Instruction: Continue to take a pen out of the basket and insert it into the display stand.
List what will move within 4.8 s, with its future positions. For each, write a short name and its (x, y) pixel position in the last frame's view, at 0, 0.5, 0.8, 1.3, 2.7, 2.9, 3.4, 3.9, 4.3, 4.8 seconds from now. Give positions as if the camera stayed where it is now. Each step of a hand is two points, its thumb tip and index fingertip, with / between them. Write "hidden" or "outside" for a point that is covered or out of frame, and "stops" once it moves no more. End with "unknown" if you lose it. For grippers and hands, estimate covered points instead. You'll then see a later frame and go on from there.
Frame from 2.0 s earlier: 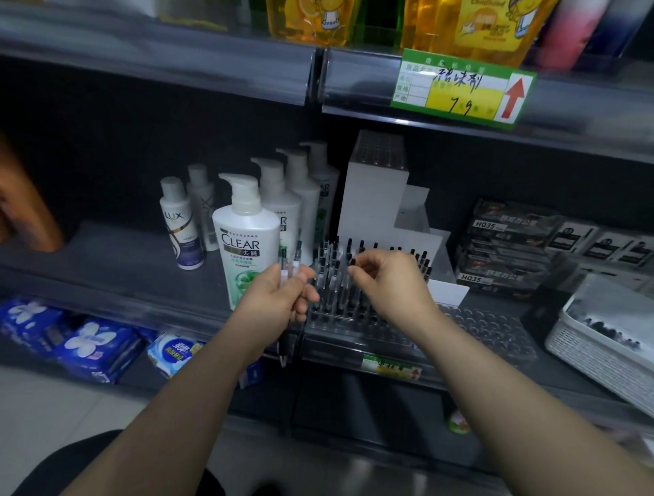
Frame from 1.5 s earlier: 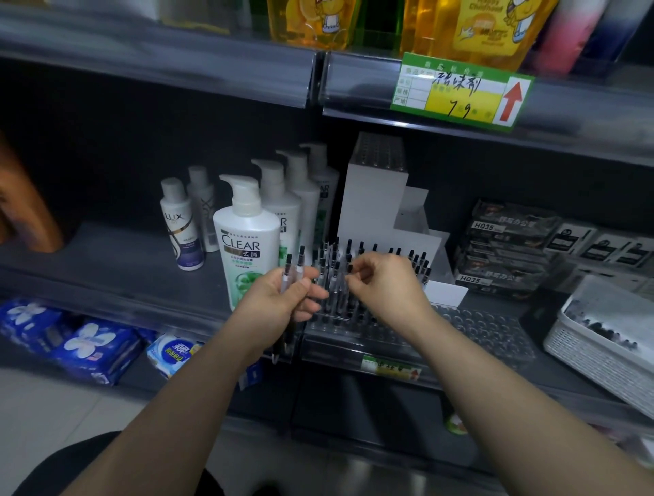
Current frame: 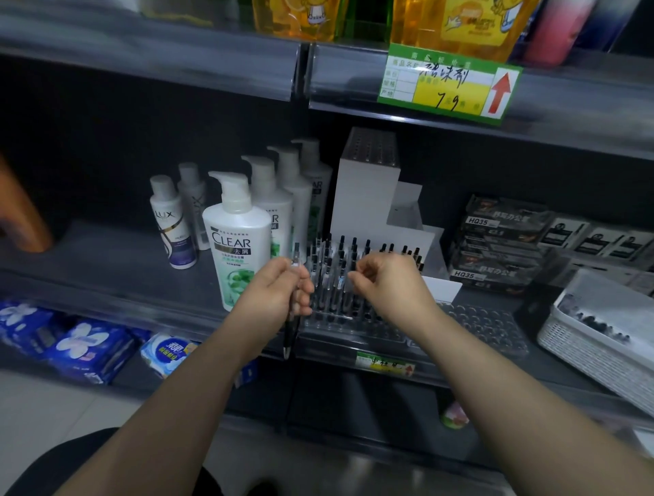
black gel pen: (292, 301) (317, 310) (339, 307) (378, 279) (372, 291) hidden hidden hidden hidden hidden
bunch of black gel pens: (598, 325) (598, 325) (598, 325) (598, 325) (598, 325) (598, 325) (598, 325) (598, 325) (598, 325) (616, 337)
left hand: (297, 271)/(308, 279) (329, 292)/(324, 284) (351, 305)/(347, 289) (332, 285)/(329, 248) (325, 286)/(322, 253) (335, 277)/(332, 245) (492, 272)/(489, 238) (651, 306)/(632, 276) outside/(589, 295) (627, 343)/(595, 317)
right hand: (350, 269)/(357, 284) (355, 265)/(357, 261) (345, 280)/(342, 278) (387, 260)/(380, 258) (369, 279)/(374, 272) (391, 277)/(392, 256) (563, 311)/(559, 285) outside outside outside

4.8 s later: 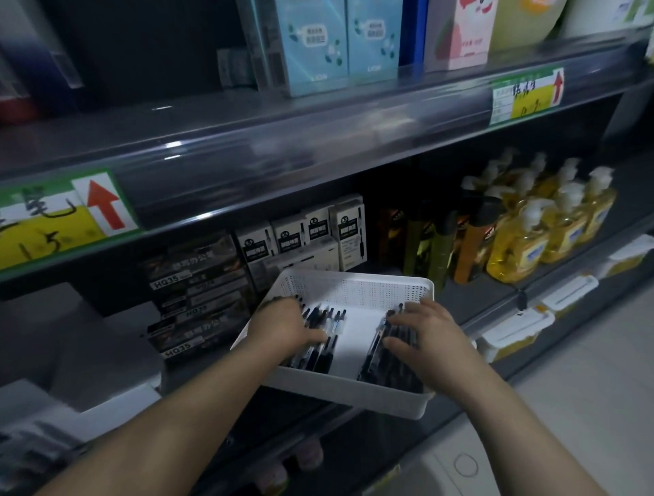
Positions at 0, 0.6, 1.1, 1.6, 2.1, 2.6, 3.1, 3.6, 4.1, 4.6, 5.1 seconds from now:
bunch of black gel pens: (315, 337) (317, 330) (316, 323) (281, 299) (115, 415) (72, 438) (94, 481) (81, 490) (92, 477) (88, 495) (83, 489)
left hand: (327, 336)/(299, 325) (338, 344)/(308, 326) (328, 335)/(325, 320) (308, 265)/(307, 281) (154, 370)/(146, 373) (106, 410)/(108, 399) (131, 442)/(138, 443) (105, 464)/(129, 437) (115, 450)/(138, 433) (116, 475)/(143, 444) (115, 456)/(135, 435)
right hand: (381, 332)/(384, 310) (378, 337)/(378, 313) (380, 339)/(380, 318) (354, 301)/(352, 284) (135, 484)/(151, 490) outside (91, 407)/(98, 405) (113, 416)/(110, 394) (122, 393)/(126, 395) (103, 423)/(100, 408) (98, 410)/(118, 410)

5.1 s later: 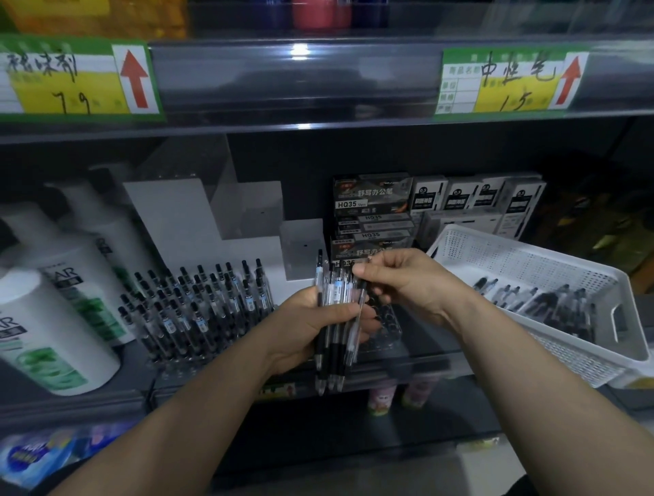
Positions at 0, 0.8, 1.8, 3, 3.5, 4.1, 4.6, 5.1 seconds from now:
bunch of black gel pens: (337, 322) (333, 294) (351, 311) (348, 319) (327, 312) (342, 296) (359, 313) (358, 311)
left hand: (360, 308)/(365, 302) (353, 271)/(358, 268) (368, 291)/(380, 281) (373, 313)/(378, 312) (352, 297)/(360, 295) (362, 279)/(365, 276) (376, 304)/(390, 294) (372, 307)/(379, 289)
right hand: (350, 272)/(362, 277) (371, 301)/(376, 301) (358, 277)/(356, 284) (364, 256)/(358, 256) (405, 240)/(409, 235) (371, 283)/(373, 288) (354, 283)/(347, 291) (359, 282)/(345, 285)

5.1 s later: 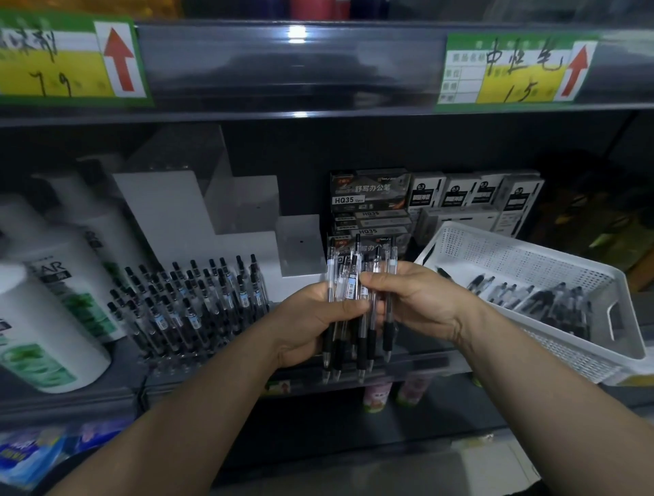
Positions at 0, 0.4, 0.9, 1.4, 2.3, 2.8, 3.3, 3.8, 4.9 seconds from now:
bunch of black gel pens: (355, 309) (353, 308) (354, 324) (354, 335) (343, 315) (333, 311) (211, 297) (87, 319) (122, 341)
black gel pen: hidden hidden hidden hidden hidden hidden (284, 296) (214, 314) (210, 329)
left hand: (369, 304)/(376, 287) (371, 306)/(382, 295) (379, 323)/(390, 310) (379, 326)/(388, 317) (359, 305)/(374, 289) (353, 302)/(361, 280) (235, 284)/(239, 267) (107, 300)/(105, 284) (148, 324)/(148, 311)
right hand: (356, 279)/(342, 282) (342, 271)/(335, 285) (344, 248)/(334, 240) (341, 253)/(326, 264) (348, 275)/(346, 287) (342, 285)/(350, 275) (284, 271)/(292, 261) (220, 291)/(228, 289) (213, 304)/(216, 298)

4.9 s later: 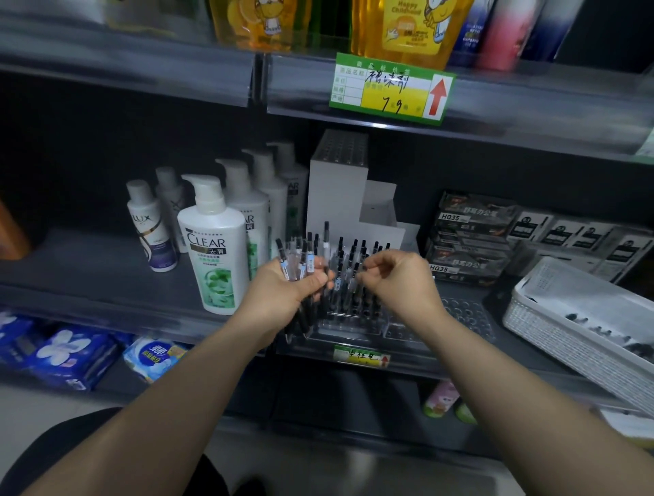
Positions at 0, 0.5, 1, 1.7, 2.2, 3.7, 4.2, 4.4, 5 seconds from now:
bunch of black gel pens: (304, 281) (301, 284) (293, 283) (299, 284) (322, 301) (315, 293) (343, 312) (336, 305) (316, 297)
black gel pen: hidden (366, 266) (368, 284) (361, 289) (371, 287) hidden hidden hidden hidden
black gel pen: hidden hidden hidden hidden hidden hidden (364, 303) (390, 275) (393, 285)
left hand: (322, 274)/(325, 264) (329, 276)/(331, 269) (314, 260)/(320, 260) (316, 266)/(324, 263) (342, 284)/(350, 278) (336, 273)/(349, 271) (371, 295)/(381, 295) (362, 281)/(378, 277) (332, 269)/(343, 278)
right hand: (360, 273)/(362, 269) (373, 249)/(373, 253) (373, 264)/(374, 270) (362, 276)/(368, 282) (372, 262)/(368, 261) (377, 275)/(383, 274) (369, 267)/(370, 270) (397, 251)/(397, 260) (399, 266)/(397, 265)

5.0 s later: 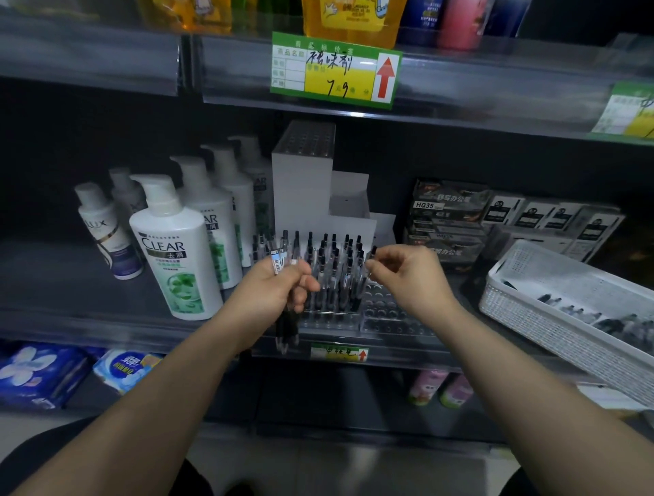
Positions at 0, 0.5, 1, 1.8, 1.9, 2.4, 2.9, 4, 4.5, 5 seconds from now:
bunch of black gel pens: (283, 297) (287, 297) (304, 300) (339, 270) (330, 256) (342, 246) (344, 250) (354, 269) (342, 249) (343, 246)
black gel pen: (364, 278) (359, 290) (362, 292) hidden hidden hidden hidden hidden hidden hidden
black gel pen: hidden hidden hidden (392, 260) (406, 245) (385, 253) (384, 257) hidden (378, 264) (378, 264)
black gel pen: hidden hidden hidden hidden hidden hidden hidden (371, 262) (399, 246) (385, 267)
left hand: (299, 266)/(310, 275) (308, 268)/(322, 261) (325, 284)/(338, 278) (358, 258)/(375, 253) (347, 239)/(364, 240) (350, 232)/(358, 241) (352, 233)/(363, 234) (373, 257)/(380, 254) (359, 231)/(368, 244) (347, 228)/(362, 240)
right hand: (368, 259)/(368, 258) (358, 275)/(361, 277) (365, 281)/(368, 278) (413, 233)/(411, 239) (431, 217)/(429, 226) (392, 232)/(393, 239) (383, 233)/(386, 239) (382, 232)/(377, 226) (412, 217)/(408, 216) (389, 248)/(394, 255)

